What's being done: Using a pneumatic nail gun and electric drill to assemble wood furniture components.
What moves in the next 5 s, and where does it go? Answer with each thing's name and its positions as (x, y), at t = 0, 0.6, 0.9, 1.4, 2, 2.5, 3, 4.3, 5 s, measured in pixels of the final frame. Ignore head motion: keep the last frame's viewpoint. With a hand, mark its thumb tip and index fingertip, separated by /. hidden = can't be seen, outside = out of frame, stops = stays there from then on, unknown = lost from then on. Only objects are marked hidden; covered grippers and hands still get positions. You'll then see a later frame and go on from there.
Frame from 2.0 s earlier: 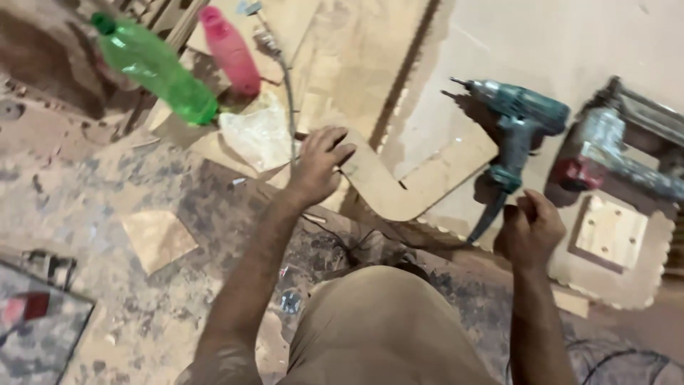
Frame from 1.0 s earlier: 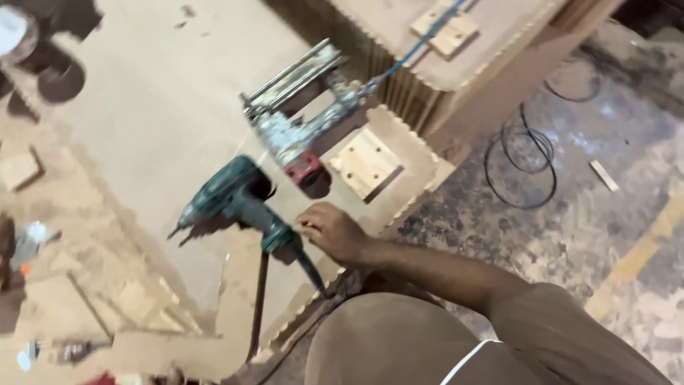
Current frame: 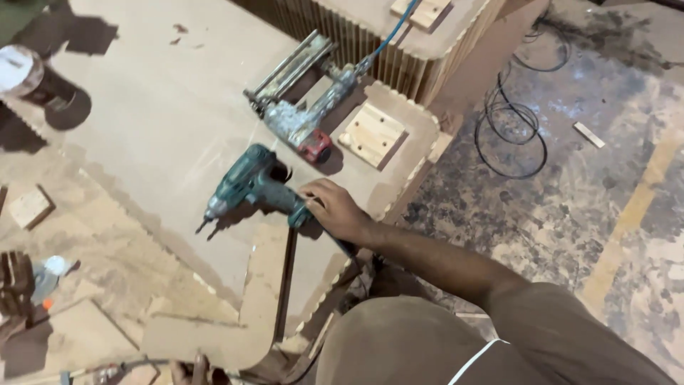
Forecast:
L-shaped wooden corner template: (248, 342) (276, 320) (295, 317) (277, 347) (259, 344) (258, 337) (264, 340) (280, 313) (288, 307)
teal electric drill: (254, 184) (287, 165) (351, 121) (392, 123) (339, 134) (327, 135) stops
left hand: (202, 378)/(187, 365) (227, 332)/(207, 317) (246, 316)/(234, 312) (226, 337)/(198, 329) (209, 338)/(184, 317) (203, 327)/(179, 311) (213, 316)/(186, 306) (248, 310)/(228, 308) (262, 313)/(239, 312)
right hand: (311, 204)/(303, 193) (317, 188)/(311, 174) (398, 162)/(388, 123) (436, 152)/(419, 121) (385, 161)/(367, 140) (381, 155)/(377, 121) (339, 283)/(297, 260) (339, 264)/(308, 245) (344, 256)/(307, 244)

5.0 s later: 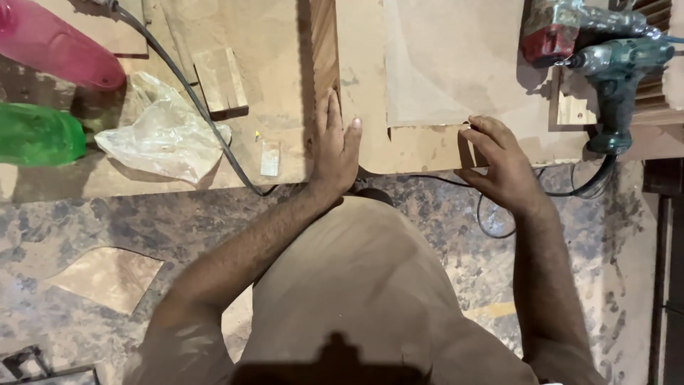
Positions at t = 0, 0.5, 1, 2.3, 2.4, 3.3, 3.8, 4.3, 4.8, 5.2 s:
L-shaped wooden corner template: (374, 145) (373, 149) (373, 149) (380, 165) (380, 166) (377, 161) (379, 158) (380, 157) (382, 154) (376, 153)
square wooden block with four holes: hidden hidden outside outside outside (437, 65) (410, 95) (401, 103) (411, 93) (406, 106)
left hand: (356, 121)/(330, 92) (354, 125)/(329, 89) (355, 123)/(326, 88) (380, 123)/(379, 95) (378, 123)/(376, 96) (377, 118)/(376, 91) (380, 112)/(378, 86) (383, 110)/(380, 84) (395, 121)/(379, 77) (393, 118)/(364, 60)
right hand: (461, 175)/(464, 132) (462, 171)/(464, 132) (459, 172)/(459, 135) (443, 49)/outside (421, 22)/outside (470, 34)/(495, 25) (408, 48)/(444, 22) (397, 104)/(432, 74) (428, 109)/(454, 55) (462, 149)/(481, 99)

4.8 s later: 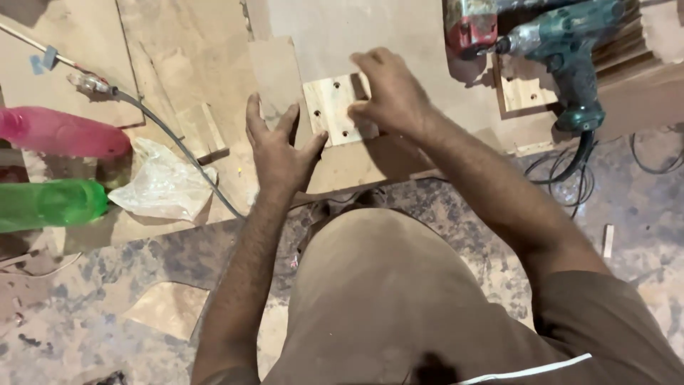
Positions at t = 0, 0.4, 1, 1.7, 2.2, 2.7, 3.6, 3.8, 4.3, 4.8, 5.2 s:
L-shaped wooden corner template: (324, 169) (321, 170) (320, 175) (311, 181) (304, 186) (314, 188) (326, 188) (328, 189) (327, 191) (330, 194) (333, 194)
pneumatic nail gun with red cap: (476, 17) (476, 17) (476, 17) (476, 17) outside outside (401, 65) (391, 61) (389, 67) (355, 80) (384, 104)
square wooden block with four holes: (340, 109) (337, 129) stops
left hand: (324, 137)/(295, 107) (322, 135)/(279, 98) (319, 128)/(257, 85) (311, 139)/(252, 98) (310, 141)/(250, 101) (312, 145)/(252, 104) (323, 146)/(267, 108) (327, 148)/(273, 110) (325, 149)/(272, 112) (308, 138)/(274, 112) (311, 139)/(277, 113)
right hand: (350, 117)/(355, 64) (389, 140)/(389, 91) (413, 180)/(411, 135) (647, 13)/(649, 11) (519, 17)/outside (497, 16)/outside (427, 100)/(417, 79) (415, 100)/(412, 76) (419, 105)/(405, 52) (382, 115)/(361, 75) (423, 134)/(400, 98)

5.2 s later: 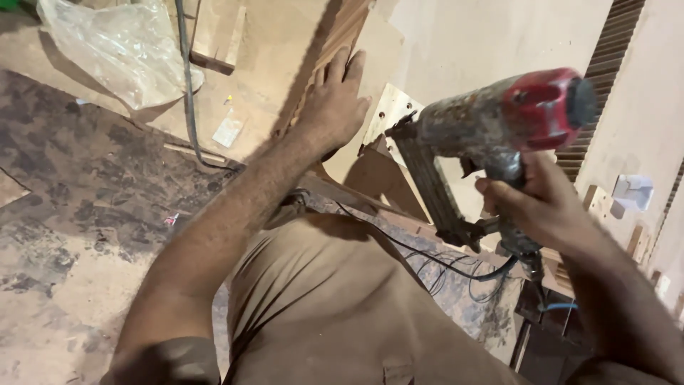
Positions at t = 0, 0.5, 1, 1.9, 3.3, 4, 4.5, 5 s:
L-shaped wooden corner template: (342, 165) (341, 165) (341, 165) (340, 163) (301, 156) (299, 162) (292, 154) (312, 160)
pneumatic nail gun with red cap: (489, 139) (484, 146) (507, 165) (497, 114) (598, 96) (614, 33) (626, 47) (626, 47)
left hand: (367, 102)/(358, 51) (366, 100)/(355, 51) (376, 118)/(353, 47) (363, 95)/(356, 50) (346, 97)/(344, 53) (344, 106)/(343, 60) (340, 99)/(333, 52) (312, 86)/(297, 39)
right hand: (496, 184)/(494, 144) (476, 188)/(478, 146) (499, 208)/(502, 194) (488, 154)/(495, 108) (553, 54)/(553, 49) (542, 42)/(560, 12) (406, 214)/(417, 168) (401, 221)/(421, 198)

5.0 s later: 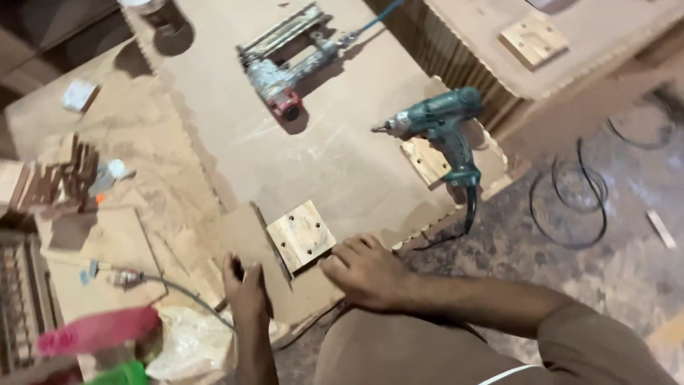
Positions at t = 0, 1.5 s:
L-shaped wooden corner template: (289, 299) (249, 39)
left hand: (254, 264)/(231, 254) (205, 41)/(218, 39)
right hand: (339, 286)/(327, 264) (413, 245)/(423, 215)

